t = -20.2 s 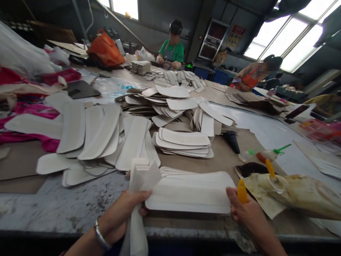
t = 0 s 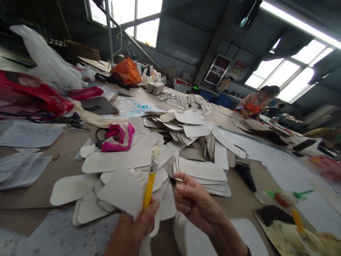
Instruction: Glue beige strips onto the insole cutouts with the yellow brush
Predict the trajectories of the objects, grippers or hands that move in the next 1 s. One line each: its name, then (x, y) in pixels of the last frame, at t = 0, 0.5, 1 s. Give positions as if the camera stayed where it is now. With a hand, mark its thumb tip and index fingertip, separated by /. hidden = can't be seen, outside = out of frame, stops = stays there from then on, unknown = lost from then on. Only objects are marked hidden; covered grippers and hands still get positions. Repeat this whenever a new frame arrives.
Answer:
yellow glue brush: (150, 183) outside outside
bundle of beige strips: (126, 195) outside outside
left hand: (159, 199)/(155, 210) outside outside
right hand: (179, 190)/(178, 178) outside unknown

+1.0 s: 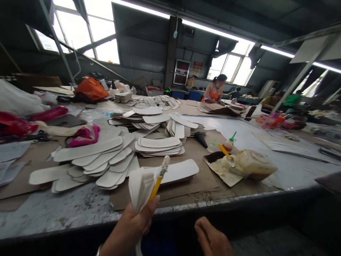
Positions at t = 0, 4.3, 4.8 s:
yellow glue brush: (158, 182) (234, 155) (253, 160)

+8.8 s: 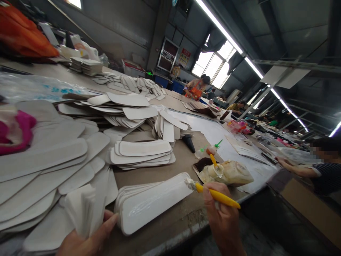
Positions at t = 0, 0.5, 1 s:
yellow glue brush: (213, 194) (140, 215) (171, 200)
bundle of beige strips: hidden (106, 222) (107, 236)
right hand: (208, 192)/(204, 191) (105, 245)/(125, 221) (175, 191)/(171, 192)

